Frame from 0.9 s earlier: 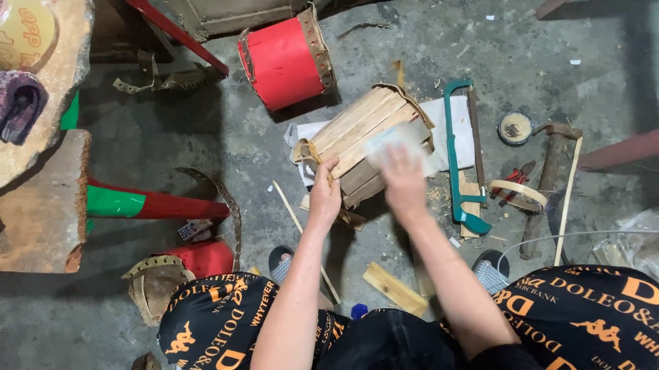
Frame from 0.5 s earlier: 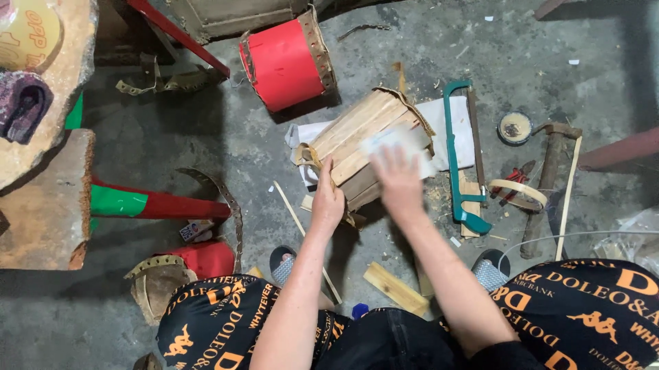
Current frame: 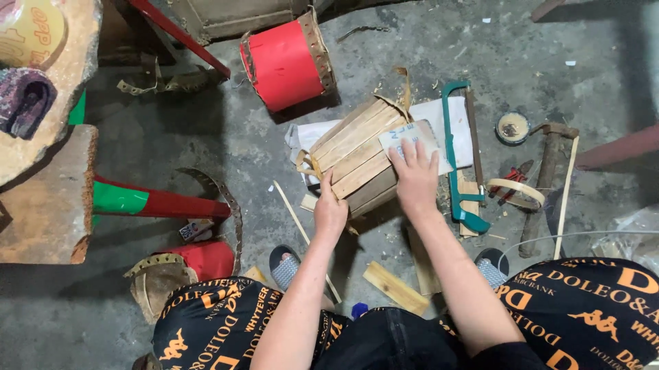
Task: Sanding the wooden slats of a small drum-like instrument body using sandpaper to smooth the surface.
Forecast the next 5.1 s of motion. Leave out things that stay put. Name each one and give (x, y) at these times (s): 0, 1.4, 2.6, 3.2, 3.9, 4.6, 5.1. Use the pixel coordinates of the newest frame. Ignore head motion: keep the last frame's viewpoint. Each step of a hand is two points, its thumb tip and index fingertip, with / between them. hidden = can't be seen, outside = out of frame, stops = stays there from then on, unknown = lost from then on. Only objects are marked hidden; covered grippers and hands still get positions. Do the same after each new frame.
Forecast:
bare wooden slatted drum body: (367, 156) (373, 171) (369, 171) (354, 165) (359, 164) (362, 160) (364, 156)
sandpaper sheet: (410, 144) (373, 169) (353, 172) (394, 152) (368, 176) (381, 176) (444, 156)
left hand: (340, 202)/(332, 170) (349, 229)/(344, 194) (345, 227)/(344, 215) (341, 200)/(328, 201) (339, 194)/(325, 195) (339, 190)/(324, 188) (342, 186)/(325, 186)
right hand: (404, 170)/(391, 149) (363, 191)/(351, 179) (347, 192)/(336, 180) (383, 171)/(373, 154) (365, 190)/(348, 178) (370, 197)/(359, 182) (448, 170)/(452, 154)

